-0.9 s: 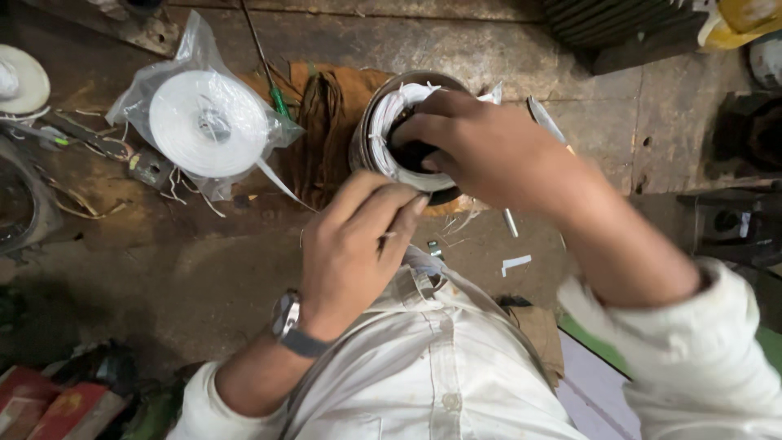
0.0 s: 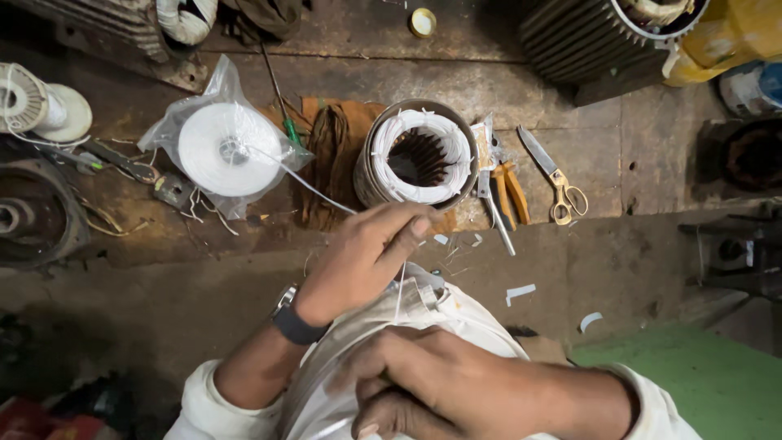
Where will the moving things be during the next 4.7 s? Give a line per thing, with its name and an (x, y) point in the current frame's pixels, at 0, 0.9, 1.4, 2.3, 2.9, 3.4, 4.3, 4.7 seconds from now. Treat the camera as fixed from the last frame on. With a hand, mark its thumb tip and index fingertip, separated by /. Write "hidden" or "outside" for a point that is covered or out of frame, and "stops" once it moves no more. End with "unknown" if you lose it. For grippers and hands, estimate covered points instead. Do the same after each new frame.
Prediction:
white binding tape strand: (401, 279) (383, 199) (329, 223) (409, 224) (425, 234) (439, 221) (466, 192) (450, 237)
small motor stator with white windings: (418, 156) (418, 156) (418, 156) (418, 156) (432, 159) (427, 160) (435, 155) (429, 157)
left hand: (420, 224)/(425, 206) (405, 219)/(396, 213) (404, 223)/(400, 203) (399, 244)/(393, 227) (423, 174)/(418, 155) (450, 197)/(430, 198) (453, 206)/(430, 205) (449, 255)/(447, 261)
right hand: (397, 390)/(387, 382) (459, 152)/(435, 131) (438, 159)/(424, 158) (448, 214)/(454, 211) (429, 294)/(438, 284) (397, 300)/(407, 292) (459, 209)/(460, 184) (477, 371)/(479, 350)

